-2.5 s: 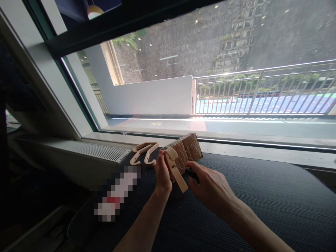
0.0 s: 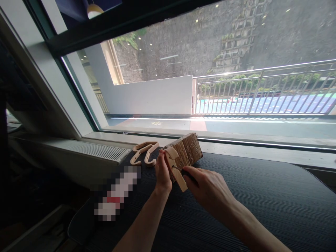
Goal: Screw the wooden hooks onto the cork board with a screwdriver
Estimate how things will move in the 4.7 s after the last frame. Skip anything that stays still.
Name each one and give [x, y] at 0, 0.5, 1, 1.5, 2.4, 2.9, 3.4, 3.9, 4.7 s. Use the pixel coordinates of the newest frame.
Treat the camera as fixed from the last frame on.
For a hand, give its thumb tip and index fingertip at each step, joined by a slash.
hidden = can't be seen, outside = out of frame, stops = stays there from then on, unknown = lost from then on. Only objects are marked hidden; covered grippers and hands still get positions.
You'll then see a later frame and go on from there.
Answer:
left hand: [162, 151]/[170, 150] [162, 150]/[170, 150] [163, 151]/[170, 151] [163, 152]/[169, 152] [164, 152]/[169, 156] [165, 152]/[170, 157] [167, 152]/[171, 157] [168, 153]/[173, 157] [170, 154]/[175, 159]

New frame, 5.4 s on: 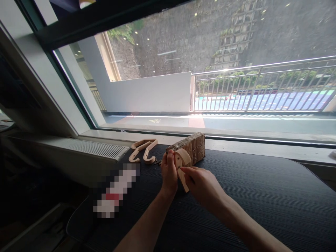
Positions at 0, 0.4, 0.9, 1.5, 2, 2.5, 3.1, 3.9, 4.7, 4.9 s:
right hand: [188, 175]/[180, 173] [189, 176]/[182, 175] [187, 173]/[180, 172] [187, 166]/[183, 165] [185, 168]/[186, 179] [193, 173]/[184, 168] [186, 171]/[182, 172] [185, 173]/[180, 170] [185, 173]/[180, 171] [187, 175]/[180, 171]

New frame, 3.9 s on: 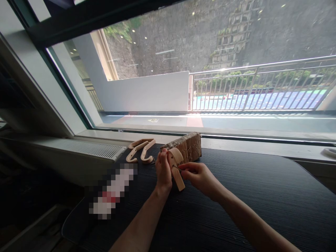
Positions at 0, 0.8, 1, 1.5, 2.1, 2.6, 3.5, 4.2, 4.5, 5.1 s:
right hand: [182, 171]/[177, 169] [182, 172]/[177, 170] [184, 174]/[177, 170] [182, 173]/[176, 169] [182, 173]/[177, 172] [186, 178]/[178, 172] [185, 170]/[185, 172] [182, 169]/[182, 175] [185, 175]/[179, 172] [186, 172]/[182, 170]

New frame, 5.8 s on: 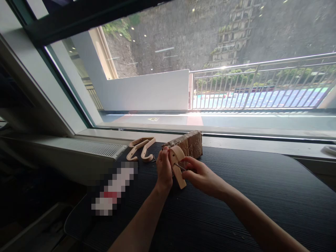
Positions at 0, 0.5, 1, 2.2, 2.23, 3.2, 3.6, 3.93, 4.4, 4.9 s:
right hand: [182, 172]/[177, 162] [180, 163]/[175, 167] [184, 172]/[183, 172] [189, 175]/[179, 165] [190, 173]/[179, 163] [186, 172]/[183, 170] [186, 168]/[183, 169] [184, 168]/[182, 171] [184, 169]/[182, 170] [185, 171]/[183, 173]

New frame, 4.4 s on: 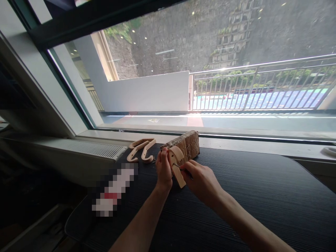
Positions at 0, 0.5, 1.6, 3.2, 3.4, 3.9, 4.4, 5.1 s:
cork board block: [184, 148] [184, 148] [186, 155] [198, 174] stops
wooden hook: [176, 167] [176, 167] [180, 156] [200, 187] stops
black-handled screwdriver: [186, 172] [184, 171] [202, 150] [237, 171] [235, 171] [233, 169] [230, 167] [230, 169]
wooden hook: [145, 149] [145, 149] [145, 149] [145, 149] [145, 149] [144, 148] [153, 141] [192, 165]
left hand: [165, 148]/[170, 152] [166, 149]/[170, 152] [170, 153]/[174, 152] [180, 209]/[178, 179] [153, 181]/[158, 170] [145, 159]/[149, 158] [156, 144]/[161, 142] [174, 155]/[178, 161]
right hand: [184, 170]/[182, 172] [185, 172]/[183, 174] [196, 157]/[196, 155] [234, 169]/[220, 172] unknown

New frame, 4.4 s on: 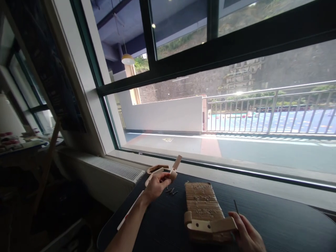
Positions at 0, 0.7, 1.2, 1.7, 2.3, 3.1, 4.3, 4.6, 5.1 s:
black-handled screwdriver: [238, 213] [238, 215] [229, 190] [227, 186] [223, 186] [223, 190] [225, 191] [223, 188] [233, 189]
wooden hook: [169, 174] [202, 203] [202, 202] [205, 197] [204, 200] [205, 203] [205, 203] [204, 201] [204, 198]
left hand: [172, 180]/[175, 177] [186, 191]/[189, 197] [187, 203]/[187, 196] [190, 194]/[189, 187] [190, 200]/[188, 192] [191, 203]/[192, 197] [188, 206]/[187, 193] [187, 205]/[187, 194] [199, 247]/[188, 205]
right hand: [233, 215]/[228, 217] [232, 214]/[227, 217] [222, 190]/[222, 191] [222, 187]/[219, 188] [219, 190]/[217, 191] [220, 194]/[218, 196] [220, 190]/[220, 190] [219, 190]/[219, 195] [226, 190]/[225, 195]

